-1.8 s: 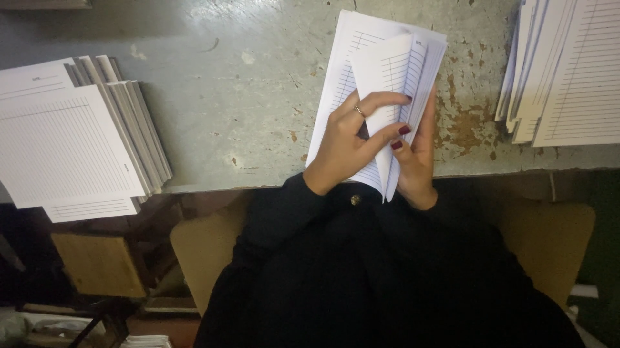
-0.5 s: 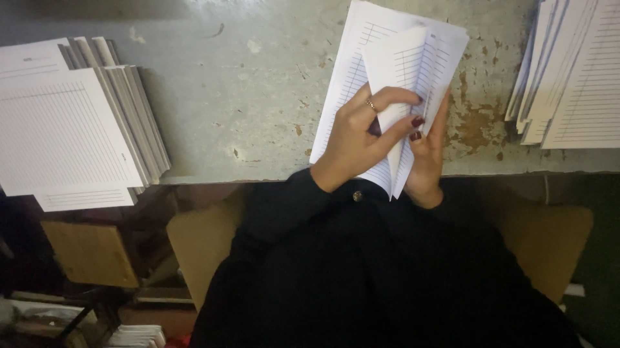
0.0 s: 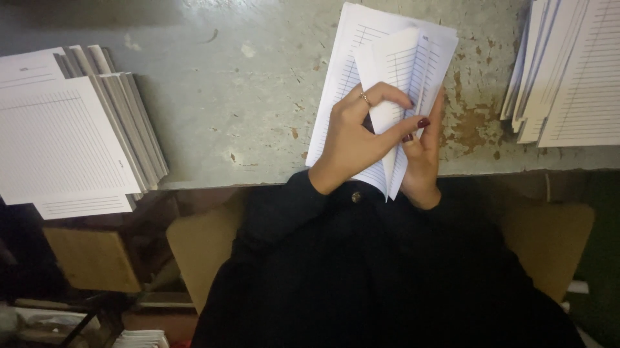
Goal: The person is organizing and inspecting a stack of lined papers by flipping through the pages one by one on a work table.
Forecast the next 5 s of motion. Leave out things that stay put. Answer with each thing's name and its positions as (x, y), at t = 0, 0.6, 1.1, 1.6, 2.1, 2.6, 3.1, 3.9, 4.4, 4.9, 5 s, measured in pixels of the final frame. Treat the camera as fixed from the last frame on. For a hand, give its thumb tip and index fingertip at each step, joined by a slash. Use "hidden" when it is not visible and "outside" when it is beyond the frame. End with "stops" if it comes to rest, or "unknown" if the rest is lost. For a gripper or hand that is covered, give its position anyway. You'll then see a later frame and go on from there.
bundle of lined paper sheets: (397, 82) (397, 84) (399, 87) (394, 83) (393, 83) (393, 84) (393, 84) (391, 106) (221, 142) (206, 111) (207, 131)
stack of lined paper sheets: (346, 77) (345, 76) (341, 74) (345, 75) (343, 76) (343, 76) (344, 77) (365, 100) (378, 114) stops
left hand: (421, 119)/(408, 104) (409, 111)/(409, 106) (392, 111)/(379, 64) (414, 118)/(415, 111) (416, 117)/(411, 111) (417, 117)/(412, 112) (416, 117)/(412, 112) (361, 136)/(366, 71) (203, 180)/(205, 161) (213, 156)/(206, 147) (218, 165)/(210, 154)
right hand: (409, 132)/(440, 86) (407, 132)/(440, 86) (407, 134)/(438, 88) (400, 138)/(436, 87) (400, 138)/(437, 85) (402, 136)/(438, 84) (400, 136)/(437, 84) (398, 143)/(423, 101) (286, 167)/(268, 164) (300, 178)/(283, 152) (306, 215)/(279, 195)

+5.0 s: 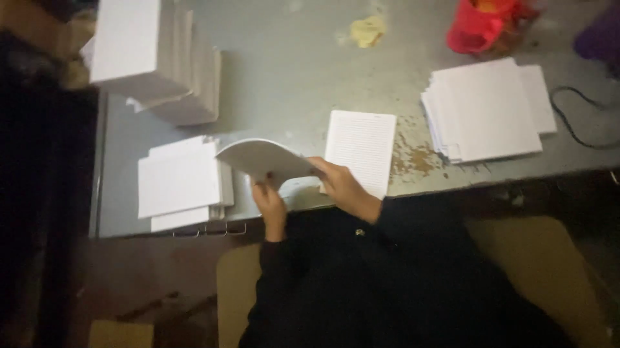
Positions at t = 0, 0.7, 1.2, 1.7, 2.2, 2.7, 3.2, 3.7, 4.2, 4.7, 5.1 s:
bundle of lined paper sheets: (266, 159) (356, 166) (492, 96) (433, 110) stops
stack of lined paper sheets: (359, 153) (359, 155) (358, 157) (367, 168) (369, 160) (352, 149) (357, 146) (361, 139) (365, 144) stops
left hand: (269, 181)/(266, 174) (328, 179)/(324, 161) (359, 152)/(352, 132) (370, 167)/(361, 145) (369, 159)/(365, 142) (364, 152)/(366, 151) (362, 147)/(371, 141) (366, 139)/(369, 130) stops
right hand: (315, 173)/(301, 157) (382, 166)/(382, 153) (489, 116)/(503, 116) (424, 191)/(415, 202) (377, 166)/(389, 140) (377, 158)/(373, 136) (372, 145)/(376, 121) (365, 149)/(385, 123) (369, 148)/(386, 125) (373, 151)/(392, 129) (371, 150)/(388, 126)

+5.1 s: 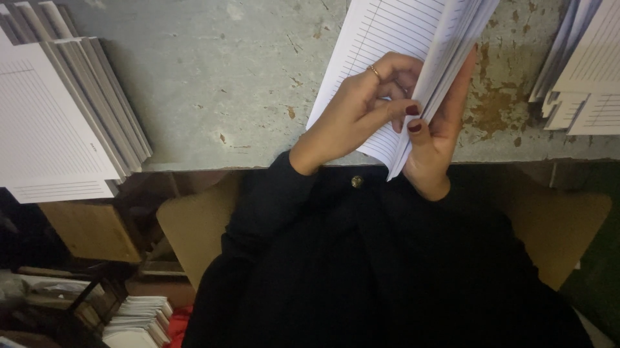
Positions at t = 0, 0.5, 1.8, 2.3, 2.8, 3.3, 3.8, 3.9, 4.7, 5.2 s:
left hand: (415, 104)/(426, 72) (395, 86)/(391, 18) (419, 98)/(428, 80) (416, 97)/(428, 77) (402, 87)/(398, 58) (423, 103)/(426, 82) stops

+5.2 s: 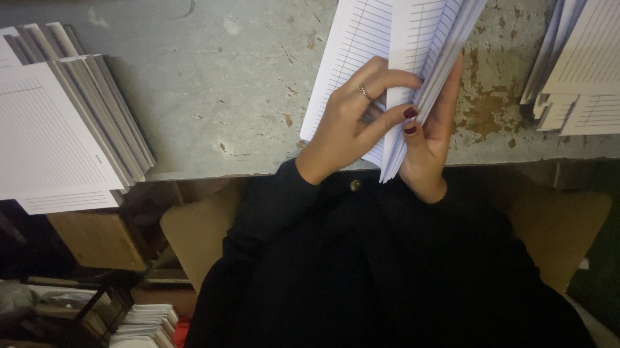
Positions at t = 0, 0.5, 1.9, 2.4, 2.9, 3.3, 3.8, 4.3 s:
left hand: (410, 106)/(418, 85) (402, 101)/(409, 94) (407, 104)/(414, 87) (399, 100)/(395, 100) (411, 108)/(414, 88) (412, 107)/(416, 89) (411, 106)/(415, 90) (390, 95)/(415, 83)

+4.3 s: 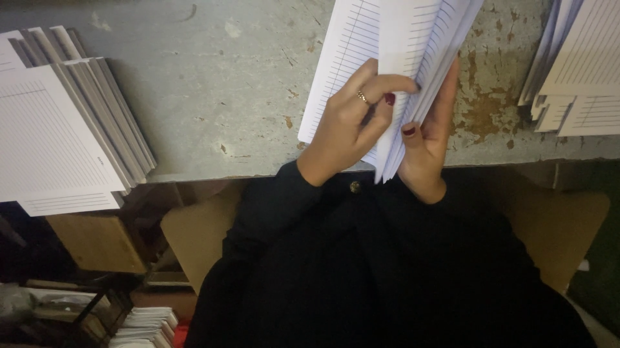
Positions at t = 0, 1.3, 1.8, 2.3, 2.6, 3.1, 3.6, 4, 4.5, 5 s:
left hand: (388, 96)/(412, 85) (389, 98)/(388, 44) (412, 108)/(414, 94) (406, 105)/(412, 92) (383, 100)/(408, 71) (412, 108)/(414, 88) (410, 108)/(415, 90) (400, 101)/(410, 79) (412, 109)/(413, 89) (407, 106)/(413, 89)

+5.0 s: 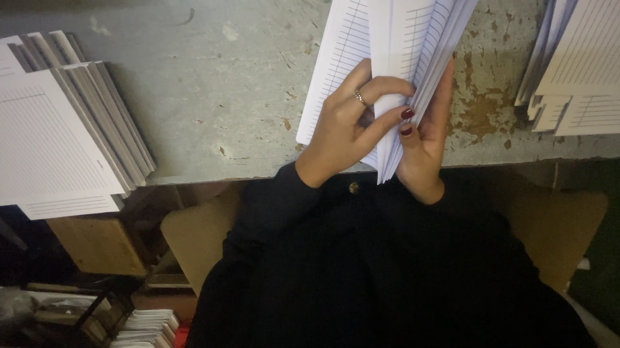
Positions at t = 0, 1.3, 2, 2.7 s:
stack of lined paper sheets: (383, 72) (417, 64) (417, 64) (379, 118)
bundle of lined paper sheets: hidden (366, 121) (516, 82) outside
left hand: (405, 107)/(410, 89) (311, 153)/(286, 100) (391, 206)/(404, 170) (384, 114)/(382, 78)
right hand: (406, 120)/(448, 64) (414, 144)/(414, 131) (564, 146)/(608, 113) outside

